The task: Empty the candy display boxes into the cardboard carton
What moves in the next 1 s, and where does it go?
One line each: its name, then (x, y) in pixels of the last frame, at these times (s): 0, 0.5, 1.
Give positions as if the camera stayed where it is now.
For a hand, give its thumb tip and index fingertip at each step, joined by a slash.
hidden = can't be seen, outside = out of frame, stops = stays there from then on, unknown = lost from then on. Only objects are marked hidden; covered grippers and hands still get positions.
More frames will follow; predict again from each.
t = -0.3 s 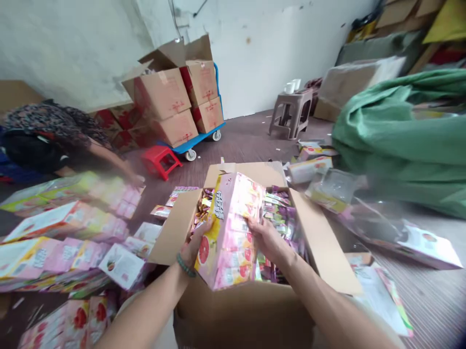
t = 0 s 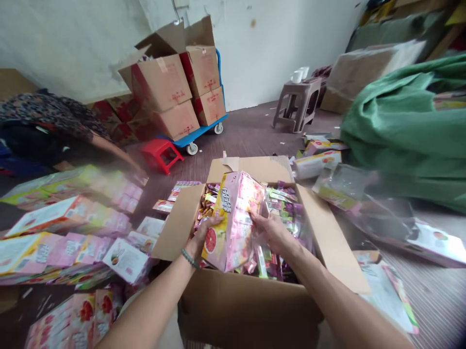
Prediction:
pink and yellow grapefruit candy display box: (233, 221) (233, 210) (231, 202)
left hand: (222, 218)/(231, 217) (226, 214)/(221, 195) (223, 203)/(213, 183)

